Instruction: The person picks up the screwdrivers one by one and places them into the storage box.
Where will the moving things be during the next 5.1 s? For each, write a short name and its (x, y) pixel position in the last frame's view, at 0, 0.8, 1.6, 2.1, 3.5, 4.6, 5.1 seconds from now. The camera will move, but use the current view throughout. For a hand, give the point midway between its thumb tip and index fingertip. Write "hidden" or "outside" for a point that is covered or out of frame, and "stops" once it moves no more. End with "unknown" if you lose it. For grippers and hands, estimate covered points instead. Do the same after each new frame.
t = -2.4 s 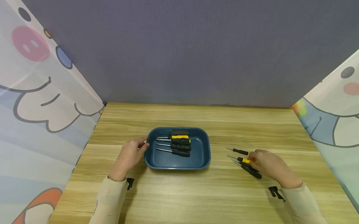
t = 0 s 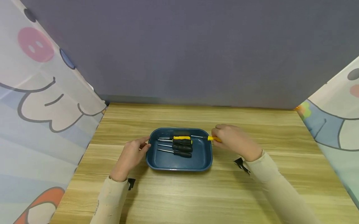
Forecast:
yellow-handled screwdriver: (211, 138) (178, 134) (175, 137) (178, 136) stops
right hand: (216, 142) (181, 137) (177, 139) (182, 138) (238, 147) (259, 173) (258, 173)

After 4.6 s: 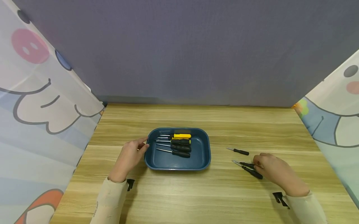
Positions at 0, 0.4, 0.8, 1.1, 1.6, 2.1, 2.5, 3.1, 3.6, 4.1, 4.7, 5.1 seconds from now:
black flat-head screwdriver: (248, 164) (248, 164) (247, 162) (245, 159) (236, 149) (212, 138) (191, 134) (175, 135) (174, 138) stops
right hand: (258, 172) (256, 172) (255, 170) (253, 164) (243, 154) (218, 142) (194, 138) (180, 138) (180, 139) (189, 138) (210, 138) (229, 142)

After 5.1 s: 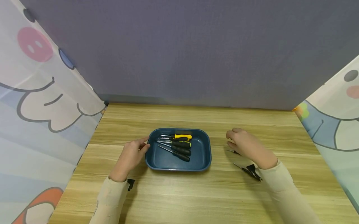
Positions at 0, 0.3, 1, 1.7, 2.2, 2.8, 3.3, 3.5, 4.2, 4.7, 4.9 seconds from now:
small black screwdriver: (236, 152) (236, 152) (239, 152) (238, 151) (237, 148) (217, 139) (189, 133) (182, 132) (179, 132) (177, 132) (180, 135)
right hand: (230, 144) (241, 149) (245, 156) (244, 158) (243, 154) (224, 144) (194, 138) (187, 137) (179, 137) (181, 136) (186, 138)

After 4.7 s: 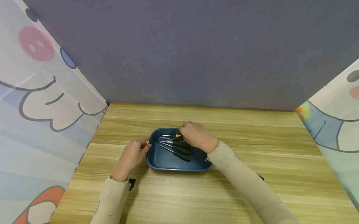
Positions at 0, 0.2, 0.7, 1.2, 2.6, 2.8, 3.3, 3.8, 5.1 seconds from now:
slim black screwdriver: (261, 178) (261, 178) (261, 178) (261, 178) (249, 172) (249, 172) (240, 161) (219, 147) (173, 132)
right hand: (183, 136) (187, 138) (208, 144) (241, 156) (254, 181) (254, 179) (246, 168) (225, 151) (176, 134)

